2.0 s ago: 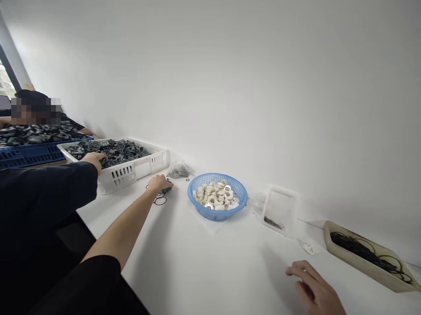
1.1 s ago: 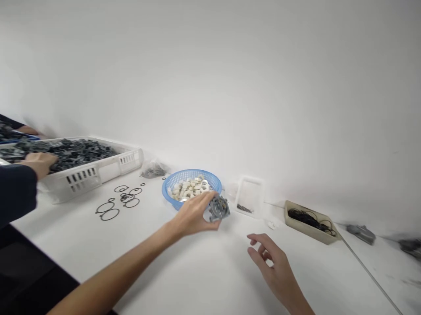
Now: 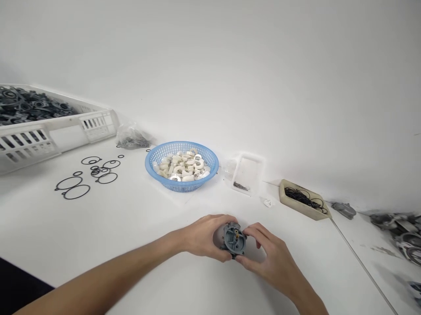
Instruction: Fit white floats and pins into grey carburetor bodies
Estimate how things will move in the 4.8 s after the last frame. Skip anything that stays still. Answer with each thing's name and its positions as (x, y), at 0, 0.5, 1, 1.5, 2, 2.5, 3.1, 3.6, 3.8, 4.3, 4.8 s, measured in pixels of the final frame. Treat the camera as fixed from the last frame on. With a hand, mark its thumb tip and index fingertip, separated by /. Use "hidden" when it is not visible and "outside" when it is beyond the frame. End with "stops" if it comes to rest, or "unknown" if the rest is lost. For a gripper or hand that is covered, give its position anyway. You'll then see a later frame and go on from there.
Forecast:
grey carburetor body: (234, 240) (235, 246) (229, 249) (234, 250) (233, 246) stops
white horseshoe float: hidden hidden hidden (181, 167) (236, 209) (239, 235) (235, 238) stops
left hand: (228, 261)/(240, 228) (236, 277)/(245, 224) (229, 265)/(243, 237) (226, 259)/(246, 228) (224, 256)/(243, 229) (234, 261)/(236, 241) (236, 252)/(238, 235) (239, 257)/(238, 237) stops
right hand: (241, 254)/(242, 238) (224, 206)/(233, 214) (174, 170)/(175, 168) (179, 168)/(178, 165) (236, 205)/(226, 205) (243, 231)/(230, 232) (243, 214)/(233, 216) (245, 188)/(246, 186) (241, 187)/(243, 184) (237, 186)/(239, 183) (239, 188)/(243, 189)

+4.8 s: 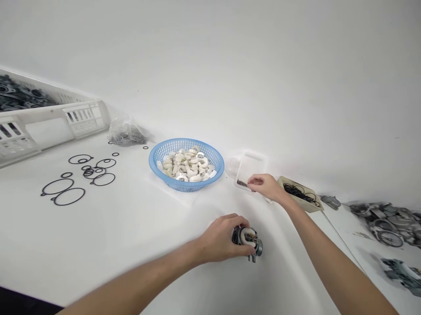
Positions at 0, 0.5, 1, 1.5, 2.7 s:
small metal float pin: (248, 185) (257, 229) (258, 231) stops
right hand: (246, 186)/(249, 187) (259, 229)/(258, 226) (260, 230)/(258, 232) (260, 228)/(258, 231) (260, 226)/(257, 230)

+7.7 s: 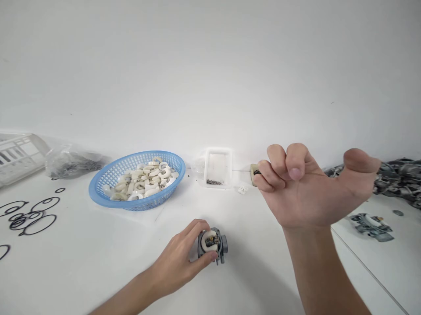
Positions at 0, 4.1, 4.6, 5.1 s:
left hand: (212, 251)/(211, 238) (214, 257)/(213, 239) stops

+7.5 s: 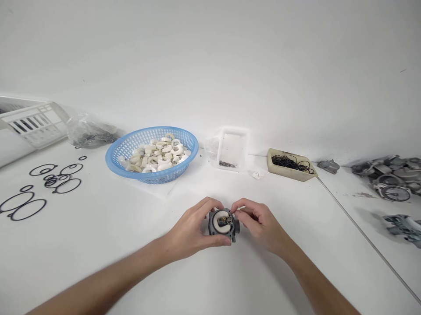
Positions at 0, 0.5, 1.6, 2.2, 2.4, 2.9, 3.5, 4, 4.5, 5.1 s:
right hand: (237, 213)/(233, 220) (240, 224)/(232, 223) (237, 229)/(231, 219) (238, 234)/(231, 223) stops

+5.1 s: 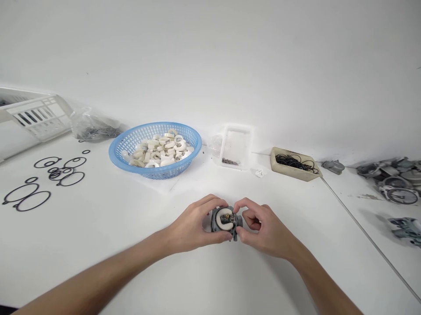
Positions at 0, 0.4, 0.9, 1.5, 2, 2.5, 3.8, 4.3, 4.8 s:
left hand: (230, 238)/(231, 214) (230, 239)/(231, 215) (230, 237)/(231, 214) (230, 238)/(232, 214) (230, 238)/(231, 213) (232, 240)/(231, 212) (231, 244)/(230, 212) (233, 254)/(230, 209) (231, 250)/(230, 209)

